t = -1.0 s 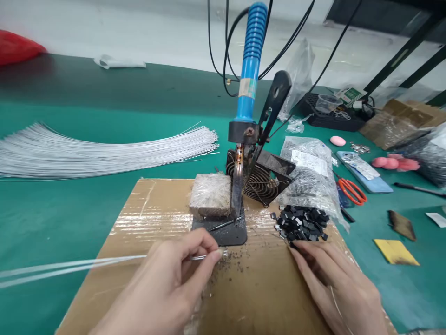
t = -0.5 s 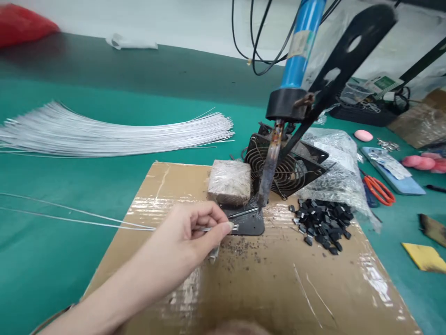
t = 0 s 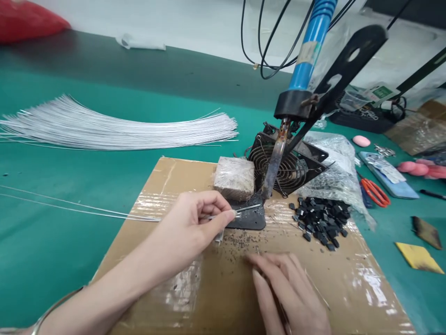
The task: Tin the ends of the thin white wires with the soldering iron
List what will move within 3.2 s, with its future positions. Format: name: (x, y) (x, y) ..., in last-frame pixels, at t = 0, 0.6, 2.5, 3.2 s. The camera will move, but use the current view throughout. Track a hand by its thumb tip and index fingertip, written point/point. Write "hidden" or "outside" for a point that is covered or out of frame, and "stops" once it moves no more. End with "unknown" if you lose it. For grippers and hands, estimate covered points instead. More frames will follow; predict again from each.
pair of thin white wires: (105, 212) (107, 211) (118, 214) (110, 213)
short piece of solder wire: (284, 315) (277, 307) hidden hidden
right hand: (255, 277)/(245, 264) (249, 246)/(242, 245) (258, 274)/(244, 253) (233, 265)/(231, 240)

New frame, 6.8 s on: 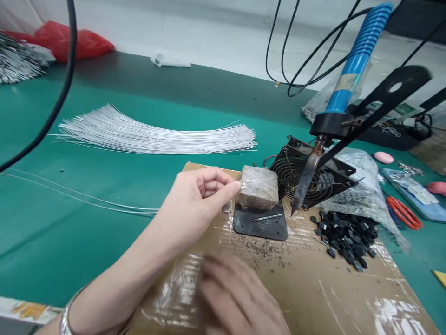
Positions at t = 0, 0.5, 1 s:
pair of thin white wires: (108, 205) (137, 211) (180, 223)
left hand: (244, 186)/(239, 197) (252, 197)/(242, 205) (275, 243)/(260, 259)
right hand: (192, 329)/(189, 295) (298, 294)/(275, 260) (425, 287)/(359, 282)

